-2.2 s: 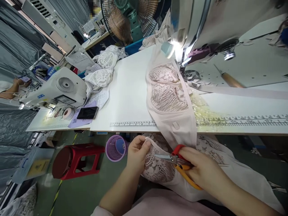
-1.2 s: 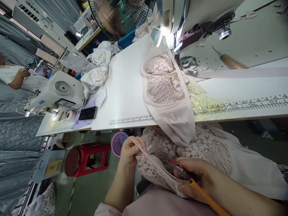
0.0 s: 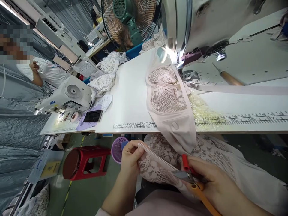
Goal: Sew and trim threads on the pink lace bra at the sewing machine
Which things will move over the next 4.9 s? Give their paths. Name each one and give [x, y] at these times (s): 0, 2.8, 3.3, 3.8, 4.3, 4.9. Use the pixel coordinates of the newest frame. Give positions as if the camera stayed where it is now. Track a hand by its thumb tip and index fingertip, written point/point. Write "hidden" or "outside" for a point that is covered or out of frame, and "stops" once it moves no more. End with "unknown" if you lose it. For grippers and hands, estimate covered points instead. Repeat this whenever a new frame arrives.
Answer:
scissors with red and orange handles: [193, 181] [240, 104] stops
pink lace bra: [160, 169] [170, 186] [166, 178] [170, 174] [167, 193] [165, 185]
left hand: [143, 148]/[142, 150] [147, 183]/[146, 188] [147, 179]/[148, 182] unknown

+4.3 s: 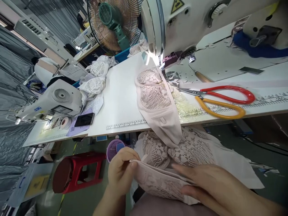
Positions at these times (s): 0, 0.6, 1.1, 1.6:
pink lace bra: [158, 182] [158, 177] [160, 162] [166, 162]
left hand: [133, 161]/[137, 163] [144, 143]/[143, 149] [144, 134]/[143, 139] [176, 143]/[171, 146]
right hand: [184, 183]/[175, 172] [175, 174]/[178, 186] [179, 163]/[172, 162] [182, 142]/[179, 141]

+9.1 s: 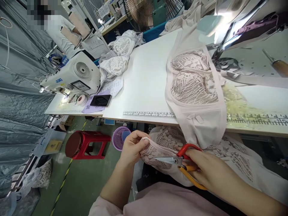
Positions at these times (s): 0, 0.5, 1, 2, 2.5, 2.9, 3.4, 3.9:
scissors with red and orange handles: [184, 164] [194, 170] [206, 178] [209, 180] [254, 184] [253, 180] [252, 174] [280, 186]
pink lace bra: [164, 162] [166, 163] [169, 168] [192, 182] [197, 175] [190, 165] [226, 181] [239, 181]
left hand: [150, 139]/[145, 140] [146, 141]/[143, 143] [143, 158]/[141, 157] [187, 178]/[183, 171] [176, 158]/[173, 162] [166, 146]/[165, 148] [231, 171]/[228, 174] [231, 171]/[226, 172]

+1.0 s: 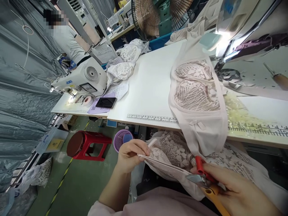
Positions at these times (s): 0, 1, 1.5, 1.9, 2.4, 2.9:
scissors with red and orange handles: [207, 184] [210, 185] [257, 194] [256, 189] [254, 183] [282, 197]
pink lace bra: [170, 170] [193, 186] [199, 180] [192, 171] [228, 188] [240, 189]
left hand: [146, 157]/[144, 157] [188, 182]/[185, 175] [177, 161]/[175, 165] [168, 150]/[167, 152] [233, 179]/[231, 182] [233, 178]/[228, 179]
right hand: [206, 182]/[203, 187] [209, 183]/[213, 190] [250, 186]/[248, 191] unknown

